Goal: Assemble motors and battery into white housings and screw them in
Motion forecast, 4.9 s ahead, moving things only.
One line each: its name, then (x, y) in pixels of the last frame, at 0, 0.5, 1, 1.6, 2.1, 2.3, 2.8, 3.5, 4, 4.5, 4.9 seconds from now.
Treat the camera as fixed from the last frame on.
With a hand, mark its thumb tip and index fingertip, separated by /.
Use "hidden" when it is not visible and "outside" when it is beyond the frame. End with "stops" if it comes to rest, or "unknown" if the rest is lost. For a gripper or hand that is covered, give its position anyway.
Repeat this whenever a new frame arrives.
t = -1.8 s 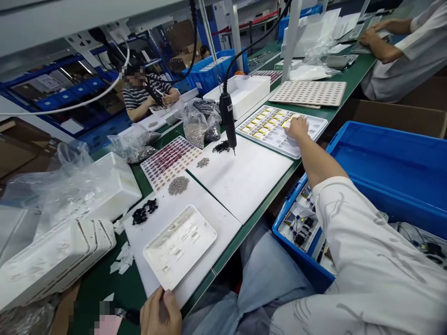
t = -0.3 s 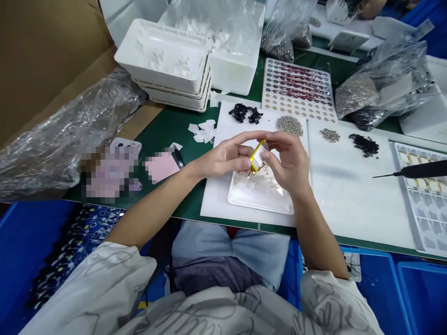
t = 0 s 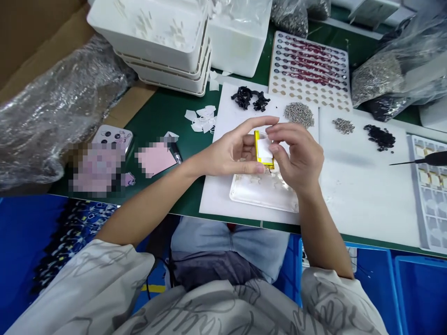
flat battery with yellow edges: (264, 149) (266, 137) (260, 145) (265, 157) (266, 161) (266, 162) (267, 163) (267, 163) (267, 165) (269, 166) (269, 168)
white adhesive backing paper: (265, 149) (267, 138) (264, 147) (267, 157) (267, 161) (268, 162) (269, 163) (268, 163) (269, 165) (271, 166) (272, 167)
left hand: (270, 173)/(286, 126) (269, 167)/(267, 115) (262, 173)/(275, 136) (264, 190)/(281, 155) (264, 196)/(276, 164) (263, 196)/(276, 163) (264, 197)/(275, 163) (264, 198)/(275, 165) (265, 201)/(274, 166) (267, 204)/(280, 166) (271, 206)/(283, 167)
right hand: (272, 147)/(264, 138) (273, 147)/(274, 121) (270, 151)/(270, 135) (268, 158)/(272, 150) (266, 162)/(272, 155) (264, 166)/(271, 153) (264, 167)/(271, 156) (263, 166)/(271, 155) (263, 168)/(271, 158) (262, 168)/(276, 159) (265, 166)/(278, 160)

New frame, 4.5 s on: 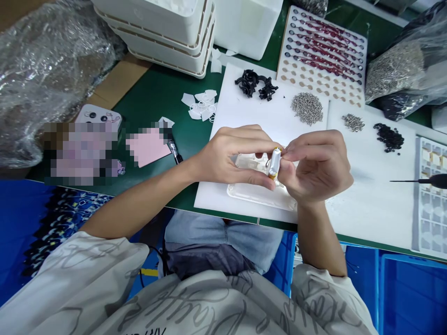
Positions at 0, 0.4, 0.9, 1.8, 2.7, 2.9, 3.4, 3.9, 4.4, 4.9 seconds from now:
flat battery with yellow edges: (275, 164) (275, 165) (270, 151) (266, 141) outside (210, 26) (279, 147) (283, 179) (288, 184) (279, 188)
white adhesive backing paper: (277, 164) (278, 165) (280, 161) (294, 166) hidden hidden hidden hidden hidden hidden
left hand: (270, 206)/(288, 164) (274, 208)/(290, 166) (278, 182)/(289, 149) (261, 146)/(291, 122) outside outside/(229, 13) (264, 164)/(299, 133) (275, 182)/(291, 172) (278, 182)/(293, 178) (281, 198)/(284, 184)
right hand: (267, 165)/(284, 155) (271, 163)/(286, 157) (284, 166)/(289, 164) (310, 164)/(305, 163) (203, 99)/(209, 94) (216, 80)/(220, 78) (308, 141)/(279, 144) (294, 185)/(285, 176) (281, 190)/(285, 181) (282, 200)/(282, 179)

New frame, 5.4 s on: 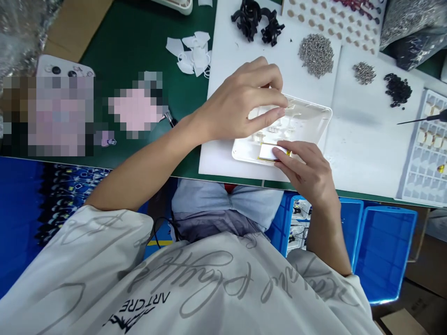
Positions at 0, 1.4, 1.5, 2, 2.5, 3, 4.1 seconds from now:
flat battery with yellow edges: (273, 153) (267, 150) (267, 151) (269, 152) (269, 152) (267, 153) (256, 152)
white plastic housing: (281, 131) (280, 132) (280, 132) (280, 133) (280, 134) (280, 133) (269, 126)
left hand: (284, 111)/(284, 110) (264, 154)/(282, 138) (264, 155)/(282, 139) (267, 157)/(285, 138) (265, 140)/(287, 131) (271, 137)/(289, 126) (268, 156)/(276, 130)
right hand: (278, 164)/(271, 151) (275, 163)/(267, 151) (275, 162)/(268, 151) (274, 173)/(271, 157) (277, 172)/(267, 157) (280, 172)/(270, 156) (267, 161)/(261, 157)

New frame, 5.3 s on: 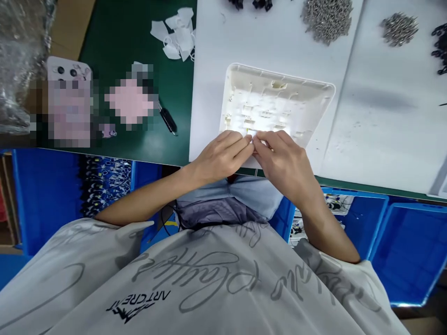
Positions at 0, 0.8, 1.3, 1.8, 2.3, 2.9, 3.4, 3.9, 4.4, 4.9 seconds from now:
flat battery with yellow edges: (251, 141) (256, 140) (257, 138) (262, 149) hidden hidden hidden hidden hidden (257, 139)
white plastic housing: (274, 114) (273, 117) (280, 113) (264, 113) stops
left hand: (244, 149)/(250, 150) (294, 91)/(281, 70) (288, 94)/(278, 72) (151, 159)/(163, 148) (113, 218)/(110, 220) (141, 213)/(141, 214) (122, 219)/(121, 221) (106, 231)/(112, 226) (124, 222)/(129, 219) (121, 190)/(126, 186)
right hand: (259, 150)/(253, 144) (267, 156)/(249, 141) (262, 152)/(253, 142) (255, 147)/(248, 132) (195, 164)/(173, 164) (196, 160)/(175, 161) (196, 161)/(163, 163) (199, 161)/(164, 162) (196, 162)/(167, 163) (194, 163)/(174, 162)

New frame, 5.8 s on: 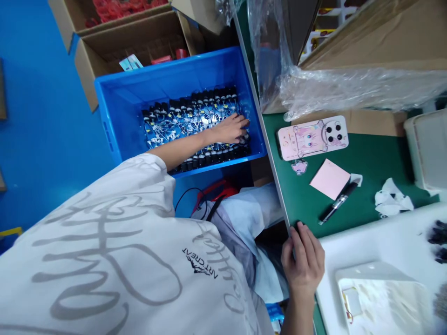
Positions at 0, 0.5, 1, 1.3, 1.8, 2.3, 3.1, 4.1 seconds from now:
wired pair of black motors: (231, 99) (223, 93) (204, 55) (228, 75) (277, 243) (273, 259) (272, 299) (391, 302)
left hand: (239, 138)/(242, 136) (223, 88)/(219, 97) (207, 57)/(196, 63) (224, 91)/(212, 93) (262, 260)/(258, 259) (267, 269)/(262, 267) (294, 319)/(270, 285) (410, 310)/(424, 302)
right hand: (289, 236)/(291, 229) (289, 236)/(290, 229) (288, 235)/(290, 228) (289, 237)/(290, 231) (272, 260)/(251, 242) (263, 265)/(269, 244) (257, 308)/(267, 298) outside

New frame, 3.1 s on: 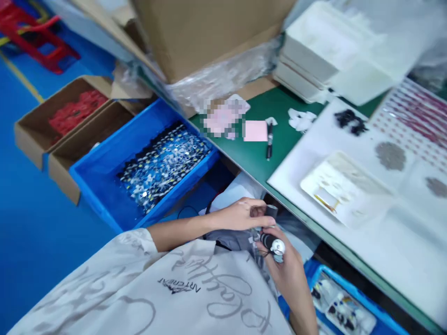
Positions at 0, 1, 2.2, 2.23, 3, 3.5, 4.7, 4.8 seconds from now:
wired pair of black motors: (270, 233) (349, 178) (352, 181) (352, 182) (353, 187) (353, 186) (350, 185) (350, 185)
left hand: (278, 226)/(258, 221) (345, 169)/(351, 159) (347, 184)/(351, 179) (347, 184)/(352, 178) (347, 188)/(354, 182) (355, 193)/(354, 187) (345, 185)/(349, 180) (345, 186)/(348, 180)
right hand: (259, 245)/(263, 233) (379, 187)/(375, 188) outside/(424, 201) outside/(426, 202) outside/(421, 205) outside/(414, 202) outside/(411, 202) outside/(411, 203)

